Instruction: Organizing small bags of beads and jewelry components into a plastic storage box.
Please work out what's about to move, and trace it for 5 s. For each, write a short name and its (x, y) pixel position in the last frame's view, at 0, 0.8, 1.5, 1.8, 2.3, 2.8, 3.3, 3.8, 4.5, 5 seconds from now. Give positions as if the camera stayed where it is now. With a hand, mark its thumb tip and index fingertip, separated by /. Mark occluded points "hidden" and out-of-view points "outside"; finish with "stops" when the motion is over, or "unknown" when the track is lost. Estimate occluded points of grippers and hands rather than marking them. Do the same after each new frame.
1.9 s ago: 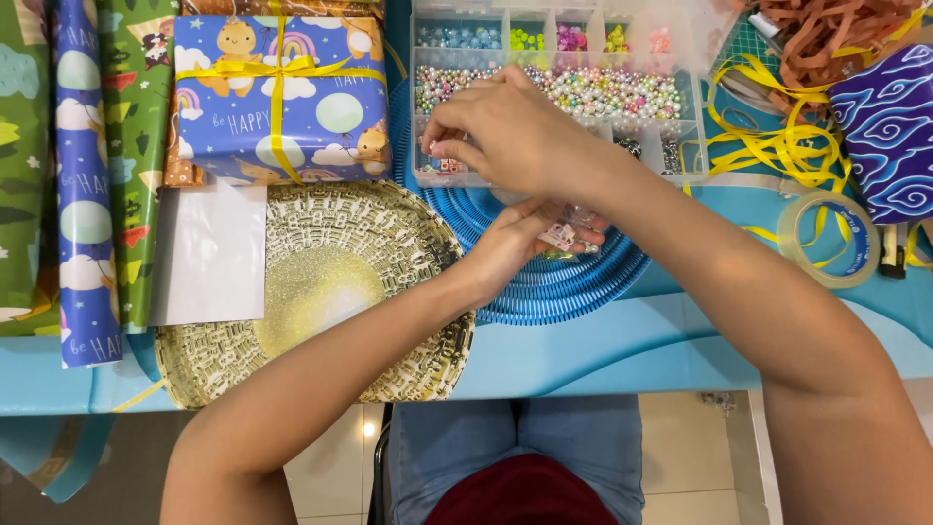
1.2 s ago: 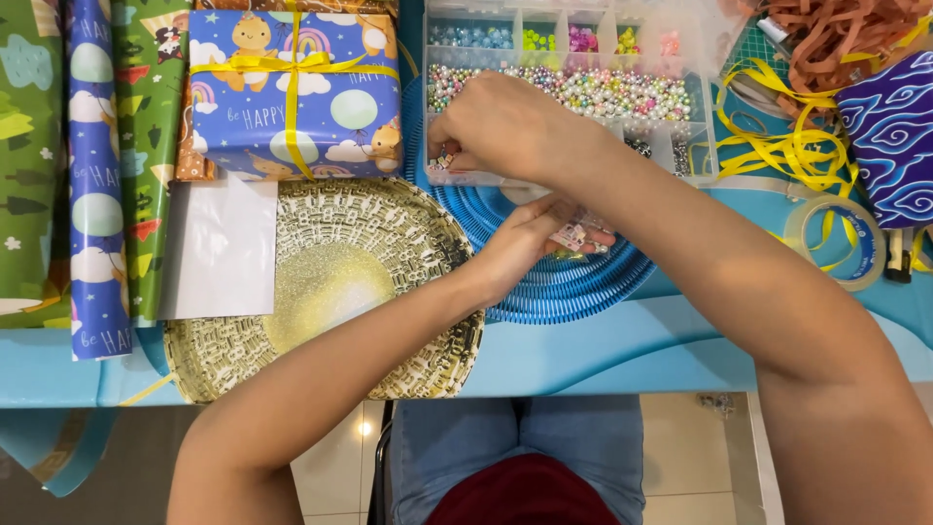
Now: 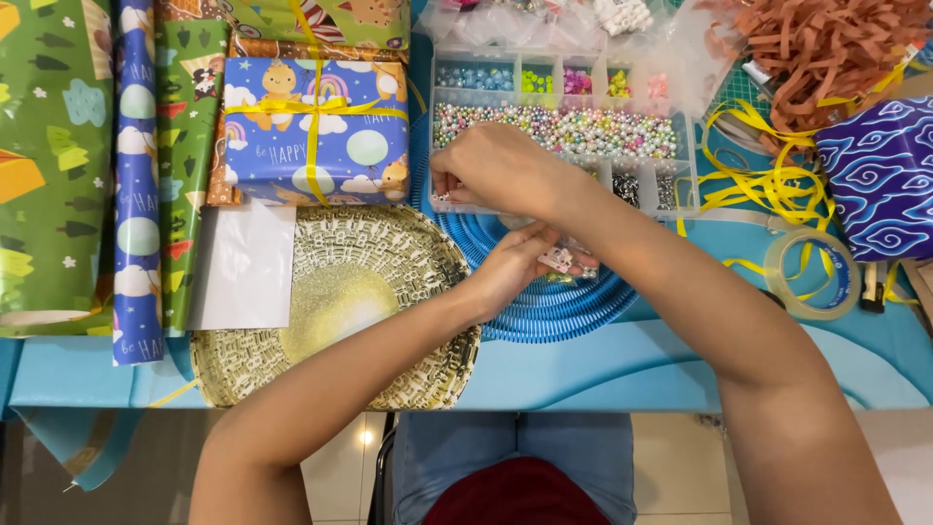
small clear zip bag of cube beads: (558, 258) (575, 253) (577, 243) (566, 238) (584, 235) (579, 232) (583, 231) (587, 230) (587, 237) (579, 241)
small white cube bead: (445, 197) (606, 190) hidden hidden hidden hidden hidden hidden hidden hidden
left hand: (567, 228)/(588, 218) (568, 222)/(604, 230) (558, 214)/(586, 209) (538, 213)/(563, 213) (594, 252)/(588, 220) (579, 251)/(580, 227) (579, 249)/(571, 230) (583, 239)/(579, 226) stops
right hand: (460, 197)/(452, 191) (604, 197)/(604, 180) (597, 213)/(587, 205) (583, 229)/(587, 207) (608, 206)/(608, 199) (601, 208)/(603, 199) (600, 207)/(601, 199) (605, 203)/(603, 196) (599, 211)/(601, 203) (593, 215)/(594, 211)

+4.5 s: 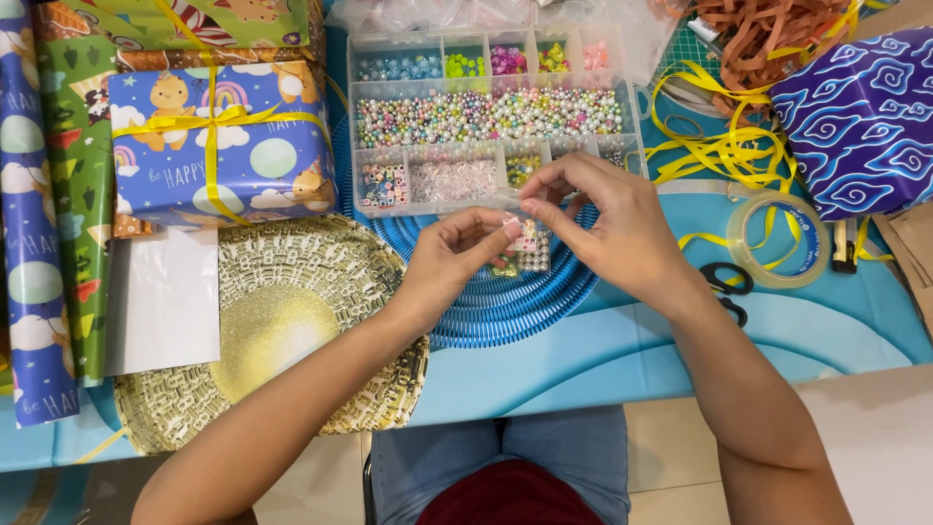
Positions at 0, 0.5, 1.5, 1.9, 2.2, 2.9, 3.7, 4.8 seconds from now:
small clear zip bag of cube beads: (519, 229) (510, 235) (508, 234) (505, 237) (504, 239) (507, 240) (496, 239) (510, 247)
left hand: (516, 231)/(518, 220) (512, 229)/(511, 225) (523, 247)/(522, 228) (529, 254)/(524, 232) (527, 252)/(526, 235) (527, 241)/(527, 234) (528, 249)/(524, 231) (507, 220)/(524, 221)
right hand: (524, 201)/(524, 192) (518, 206)/(518, 202) (516, 206)/(516, 201) (517, 208)/(517, 204) stops

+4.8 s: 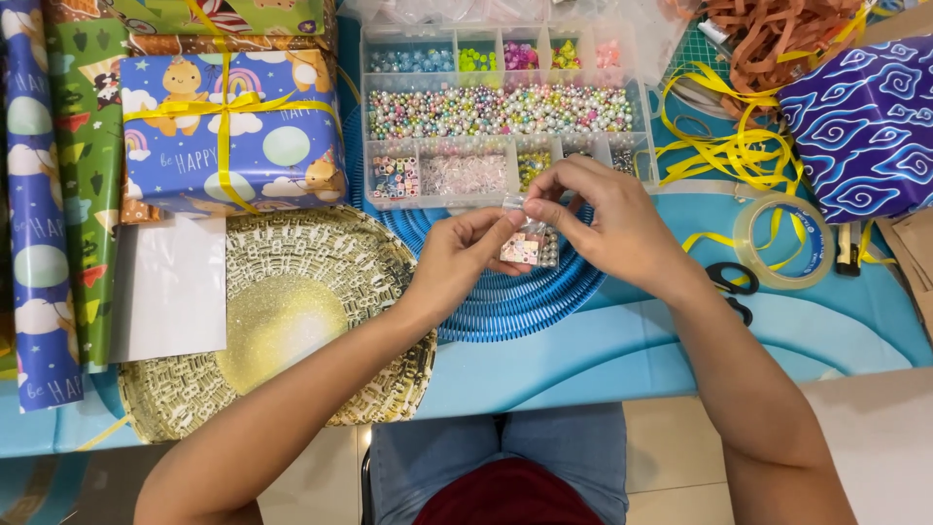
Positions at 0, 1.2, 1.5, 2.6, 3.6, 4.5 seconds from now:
small clear zip bag of cube beads: (520, 242) (519, 252) (520, 252) (503, 236) (499, 238) (521, 235)
left hand: (518, 215)/(533, 216) (502, 230)/(516, 214) (503, 230)/(517, 215) (534, 242)/(525, 227) (530, 244)/(517, 240) (512, 226)/(518, 221)
right hand: (528, 201)/(531, 206) (405, 169)/(409, 173) (408, 186)/(407, 175) (527, 206)/(524, 190) (528, 213)/(503, 188) (544, 196)/(539, 186)

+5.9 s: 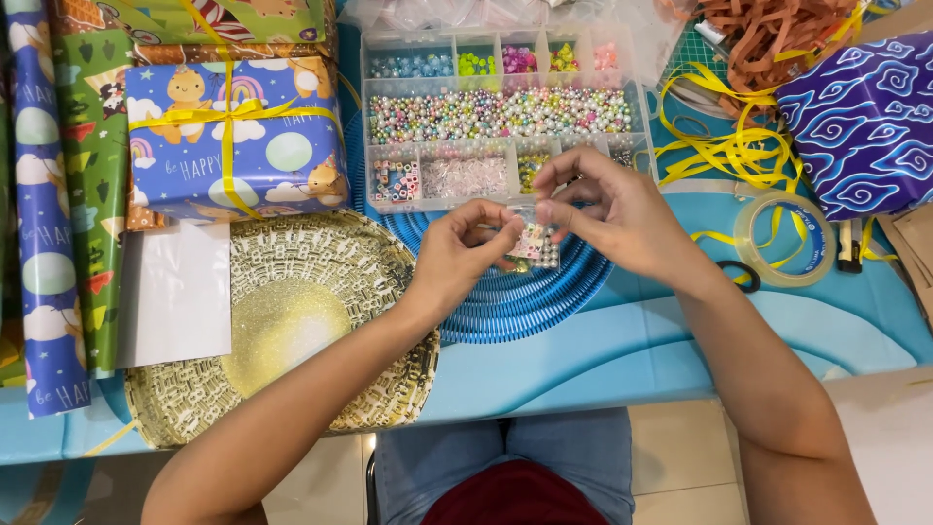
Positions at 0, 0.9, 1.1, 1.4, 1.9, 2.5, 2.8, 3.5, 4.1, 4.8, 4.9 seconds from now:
small clear zip bag of cube beads: (528, 235) (526, 234) (524, 234) (512, 235) (525, 232) (511, 232) (509, 231) (509, 228) (519, 232) (506, 231) (505, 233)
left hand: (521, 228)/(518, 221) (525, 235)/(512, 209) (527, 241)/(514, 215) (518, 247)/(508, 218) (527, 234)/(517, 228) (541, 245)/(524, 218) (539, 245)/(524, 218) (527, 240)/(520, 224) stops
right hand: (542, 205)/(537, 183) (534, 220)/(530, 185) (533, 217)/(530, 188) (525, 232)/(515, 205) (537, 216)/(534, 187) (533, 222)/(530, 193) (530, 223)/(528, 199) (536, 216)/(531, 194) (523, 232)/(518, 202) (530, 236)/(525, 205) (529, 237)/(522, 209)

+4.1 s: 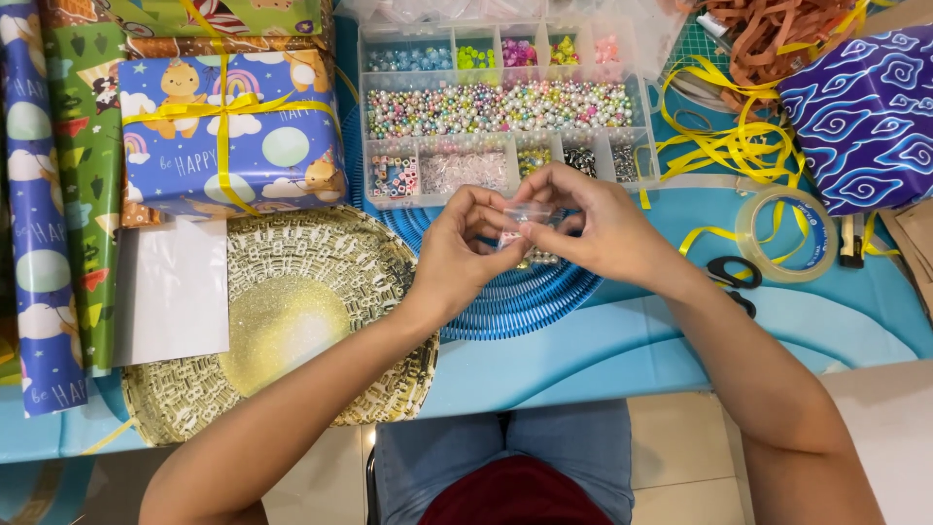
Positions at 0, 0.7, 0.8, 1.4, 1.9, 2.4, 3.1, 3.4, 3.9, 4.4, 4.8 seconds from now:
small clear zip bag of cube beads: (519, 227) (505, 227) (505, 228) (521, 242) (519, 248) (528, 235) (521, 248) (525, 246) (512, 247) (509, 250) (517, 247)
left hand: (529, 244)/(509, 212) (527, 235)/(516, 209) (529, 240)/(516, 213) (546, 243)/(542, 228) (533, 243)/(533, 236) (527, 234)/(542, 220) (507, 207)/(559, 221) (518, 217)/(559, 223) (514, 213)/(548, 231) (513, 210)/(543, 236) (508, 202)/(551, 230)
right hand: (523, 227)/(518, 197) (530, 232)/(525, 200) (529, 233)/(522, 204) (524, 218)/(525, 197) (529, 214)/(526, 204) (539, 194)/(538, 182) (537, 219)/(531, 201) (539, 215)/(532, 198) (528, 227)/(530, 220) (523, 234)/(537, 241) (526, 214)/(531, 222)

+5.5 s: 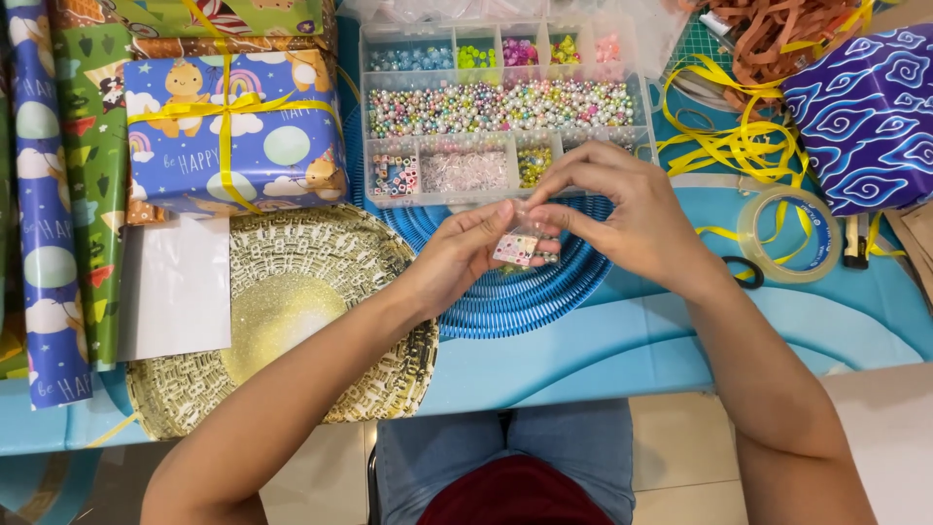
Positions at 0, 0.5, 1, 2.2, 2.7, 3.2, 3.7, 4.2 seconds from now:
small white cube bead: hidden hidden hidden (393, 190) (397, 186) (386, 168) (512, 178) (528, 199)
left hand: (511, 201)/(550, 209) (508, 205)/(547, 214) (523, 214)/(537, 191) (517, 206)/(545, 208) (515, 205)/(544, 206) (513, 205)/(551, 213) (506, 203)/(540, 207) (508, 205)/(544, 214)
right hand: (535, 210)/(534, 203) (535, 207)/(537, 204) (368, 225)/(376, 173) (393, 220)/(383, 187) (399, 209)/(389, 192) (392, 175)/(377, 175) (507, 190)/(500, 164) (534, 202)/(525, 185)

